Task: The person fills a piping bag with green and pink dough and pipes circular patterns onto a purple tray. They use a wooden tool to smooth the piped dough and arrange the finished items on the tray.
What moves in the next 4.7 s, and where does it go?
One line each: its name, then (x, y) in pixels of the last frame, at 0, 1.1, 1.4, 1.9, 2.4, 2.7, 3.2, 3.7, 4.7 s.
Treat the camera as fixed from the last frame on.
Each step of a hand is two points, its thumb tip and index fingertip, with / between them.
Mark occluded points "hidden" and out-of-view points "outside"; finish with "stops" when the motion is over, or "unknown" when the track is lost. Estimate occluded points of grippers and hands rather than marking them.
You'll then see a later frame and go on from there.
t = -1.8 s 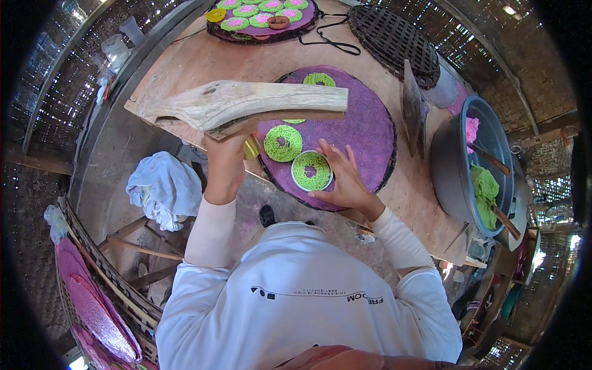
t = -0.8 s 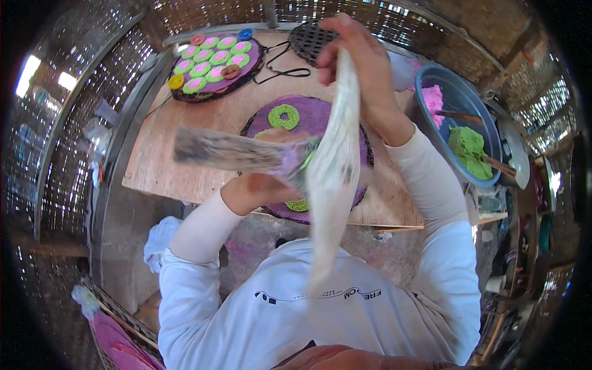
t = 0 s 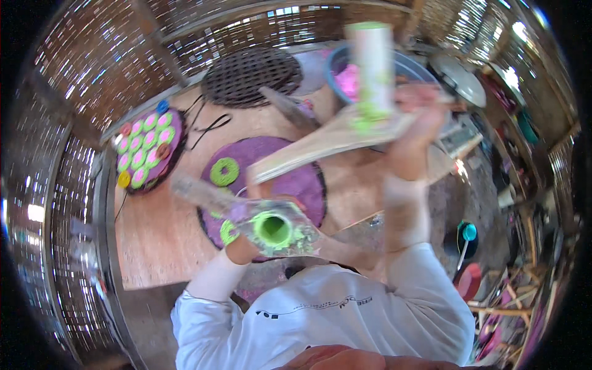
wooden press plunger with white piston: (368, 118) (247, 149) (279, 127) (267, 125) (324, 80) (342, 67) (280, 76) (267, 73) (258, 66)
wooden dough press with brass barrel: (273, 228) (273, 214) (305, 173) (278, 175) (346, 114) (343, 100) (303, 105) (286, 101) (249, 94)
wooden-handled spatula for green dough: hidden (419, 70) (408, 73) (435, 84) (452, 112) (430, 111) (401, 102) (393, 115) (432, 108)
left hand: (292, 226)/(284, 189) (251, 177)/(219, 173) (300, 141)/(257, 144) (279, 145)/(241, 142) (343, 100)/(334, 88) (365, 93)/(347, 80) (313, 110)/(309, 84) (301, 101)/(282, 72) (265, 96)/(247, 82)
right hand: (434, 91)/(428, 92) (414, 79)/(415, 78) (405, 85)/(404, 83) (429, 98)/(428, 97) (455, 114)/(458, 118) (427, 110)/(433, 127) (403, 112)/(405, 120) (404, 133)/(399, 121) (438, 124)/(429, 121)

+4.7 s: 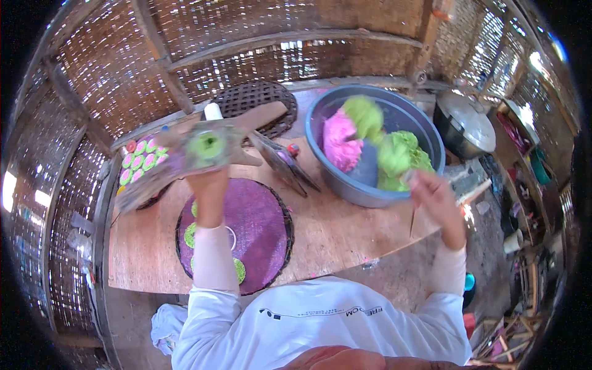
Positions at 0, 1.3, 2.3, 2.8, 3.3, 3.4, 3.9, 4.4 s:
wooden press plunger with white piston: (216, 120) (252, 223) (194, 210) (202, 222) (213, 214) (209, 216) (203, 228) (205, 201)
wooden dough press with brass barrel: (207, 148) (203, 250) (192, 231) (200, 237) (210, 229) (206, 229) (201, 242) (203, 222)
wooden-handled spatula for green dough: (400, 166) (440, 177) stops
left hand: (222, 151)/(205, 137) (227, 259)/(212, 238) (128, 208)/(140, 190) (146, 214)/(154, 218) (160, 206)/(165, 215) (156, 205)/(162, 215) (151, 218)/(158, 227) (204, 215)/(200, 195)
right hand: (408, 184)/(400, 179) (244, 251)/(249, 176) (229, 205)/(242, 228) (228, 222)/(253, 231) (237, 213)/(269, 218) (232, 215)/(265, 216) (226, 226)/(259, 231) (224, 201)/(237, 217)

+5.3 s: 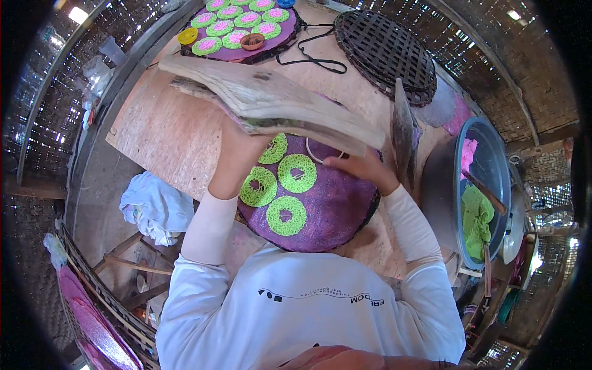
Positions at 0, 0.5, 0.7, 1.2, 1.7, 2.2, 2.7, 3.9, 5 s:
wooden press plunger with white piston: (268, 97) (366, 96) (355, 115) (336, 121) (349, 117) (330, 128) (351, 106) (279, 76) (271, 77)
wooden dough press with brass barrel: (259, 124) (342, 118) (339, 132) (324, 135) (337, 131) (319, 141) (335, 119) (273, 104) (264, 102)
left hand: (284, 124)/(268, 97) (267, 3)/(302, 4) (278, 35)/(283, 52) (273, 54)/(271, 72) (285, 57)/(280, 76) (263, 64)/(262, 82) (324, 106)/(333, 90) (298, 101)/(290, 80) (290, 105)/(281, 83)
right hand: (334, 155)/(344, 110) (406, 139)/(381, 157) (384, 127)/(373, 160) (363, 135)/(374, 168) (372, 132)/(391, 158) (356, 140)/(377, 170) (375, 127)/(381, 162) (334, 154)/(321, 148) (328, 167)/(330, 118)

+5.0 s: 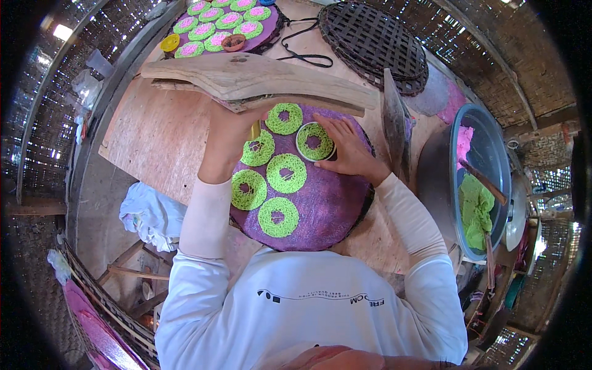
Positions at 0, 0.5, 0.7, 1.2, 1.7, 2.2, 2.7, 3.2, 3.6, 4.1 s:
wooden press plunger with white piston: (250, 78) (244, 80) (216, 101) (261, 168) (404, 253) (508, 291) (487, 203) (463, 160) (466, 157) (487, 163)
wooden dough press with brass barrel: (245, 105) (240, 109) (217, 132) (266, 176) (337, 235) (389, 266) (393, 314) (437, 208) (445, 211) (458, 203)
white plastic ring mold: (315, 141) (329, 141) (335, 197) (320, 218) stops
wooden-handled spatula for green dough: (489, 257) (489, 257) (489, 257) (489, 257) (489, 257) (493, 250) (497, 243) (508, 265) (486, 277) (475, 255)
left hand: (271, 105)/(261, 83) (262, 107)/(253, 86) (242, 116)/(229, 95) (287, 166)/(287, 143) (351, 222)/(359, 211) (384, 285)/(410, 260) (454, 258)/(460, 218) (452, 193)/(458, 178) (463, 191)/(461, 175) (461, 196)/(494, 173)
right hand: (320, 164)/(318, 115) (332, 172)/(338, 115) (335, 219)/(342, 166) (378, 207)/(402, 168) (441, 186)/(459, 142) (543, 299)/(548, 294) (490, 231)/(495, 231) (505, 266)/(503, 266) (488, 280)/(478, 276) (466, 267)/(479, 250)

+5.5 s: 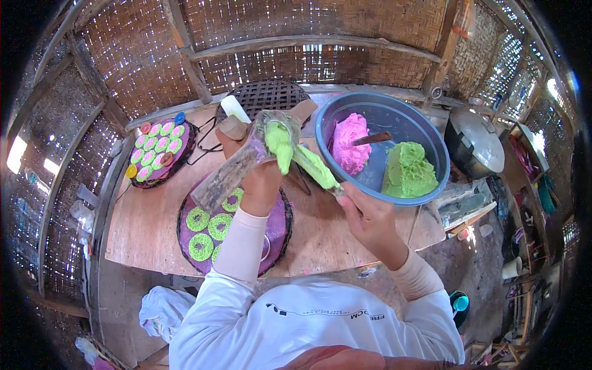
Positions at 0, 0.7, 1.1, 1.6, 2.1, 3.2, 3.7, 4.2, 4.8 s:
wooden press plunger with white piston: (235, 120) (269, 198) (330, 190) (272, 207) (264, 195) (304, 197) (159, 227) (176, 235) (188, 231)
wooden dough press with brass barrel: (270, 141) (192, 175) (219, 194) (256, 236) (241, 217) (280, 205) (159, 250) (177, 252) (189, 250)
wooden-handled spatula for green dough: (333, 187) (436, 185) stops
round woven tray with purple mat: (235, 224) (235, 224) (235, 224) (235, 224) (226, 227) stops
left hand: (277, 143)/(262, 123) (196, 186)/(204, 167) (241, 194)/(230, 180) (276, 251)/(266, 231) (221, 242)/(197, 229) (168, 245)/(161, 246) (91, 227)/(101, 188) (123, 232)/(128, 231) (137, 227)/(142, 231)
right hand: (344, 201)/(345, 187) (324, 181)/(287, 191) (356, 172)/(315, 170) (274, 253)/(274, 180) (280, 243)/(266, 240) (293, 249)/(288, 235) (201, 233)/(215, 244) (206, 235)/(225, 241) (211, 233)/(239, 233)

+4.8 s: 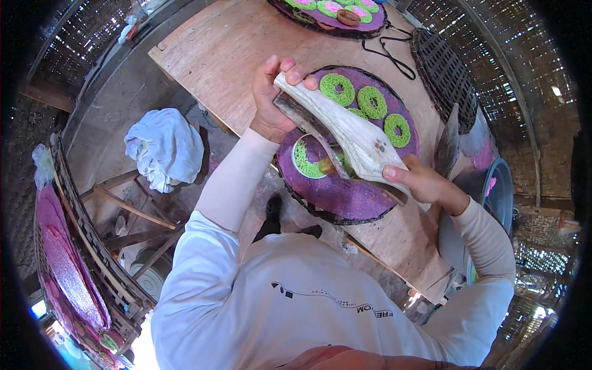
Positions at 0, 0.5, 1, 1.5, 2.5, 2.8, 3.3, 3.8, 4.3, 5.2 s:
wooden press plunger with white piston: (356, 139) (323, 127) (371, 124) (272, 72) (241, 66) (245, 67) (284, 79) (436, 163) (374, 154) (363, 151)
wooden dough press with brass barrel: (333, 157) (305, 145) (346, 142) (262, 116) (232, 104) (236, 105) (278, 118) (406, 182) (356, 167) (346, 160)
white plastic ring mold: (313, 156) (313, 156) (313, 156) (313, 156) (314, 155) (322, 154) (354, 173) stops
left hand: (272, 57)/(281, 70) (236, 40)/(243, 57) (263, 53)/(326, 40) (293, 108)/(277, 75) (260, 113)/(250, 89) (265, 112)/(256, 90) (301, 126)/(294, 97) (378, 45)/(419, 36) (314, 56)/(318, 84) (300, 59)/(297, 85)
right hand: (383, 170)/(383, 182) (349, 163)/(362, 177) (391, 168)/(389, 179) (320, 148)/(311, 125) (311, 179)/(332, 127) (321, 183)/(346, 129) (364, 189)/(384, 139) (451, 213)/(411, 207) (390, 177)/(389, 200) (379, 177)/(389, 191)

